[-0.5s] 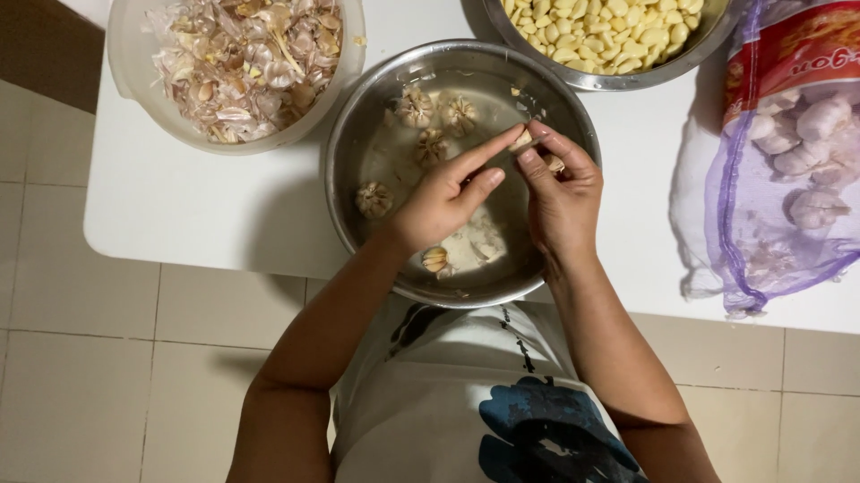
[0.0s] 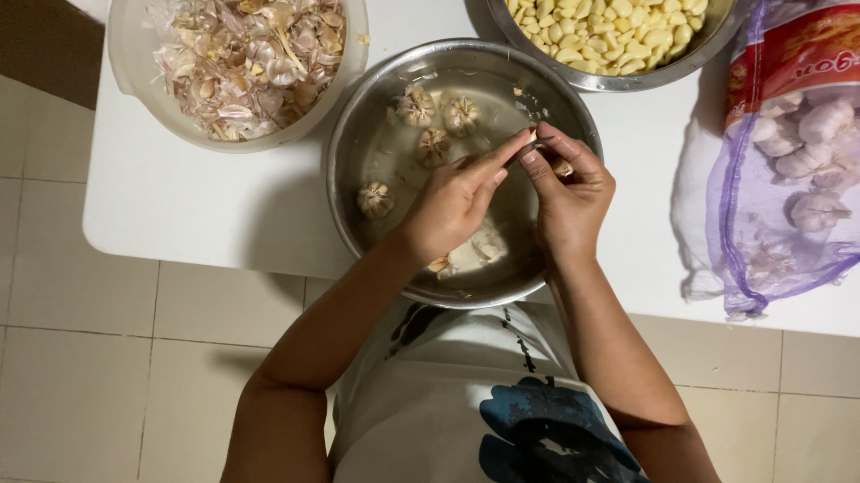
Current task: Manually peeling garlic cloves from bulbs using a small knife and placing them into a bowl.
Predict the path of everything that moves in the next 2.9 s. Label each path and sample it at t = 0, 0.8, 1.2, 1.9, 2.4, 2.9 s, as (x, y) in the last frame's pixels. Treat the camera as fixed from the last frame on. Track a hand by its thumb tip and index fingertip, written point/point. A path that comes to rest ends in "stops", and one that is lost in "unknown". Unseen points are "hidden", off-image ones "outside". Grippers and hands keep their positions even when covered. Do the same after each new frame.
small knife with teal handle: (481, 190) (479, 183) (470, 197) (456, 208) (450, 215) (452, 220)
left hand: (507, 168)/(536, 128) (501, 161)/(525, 125) (496, 171)/(519, 132) (488, 164)/(508, 129) (488, 157)/(506, 128) (495, 171)/(514, 129)
right hand: (526, 153)/(550, 130) (529, 149)/(543, 131) (534, 148)/(544, 129) (531, 151)/(536, 127) (525, 150)/(536, 127) (522, 150)/(531, 123)

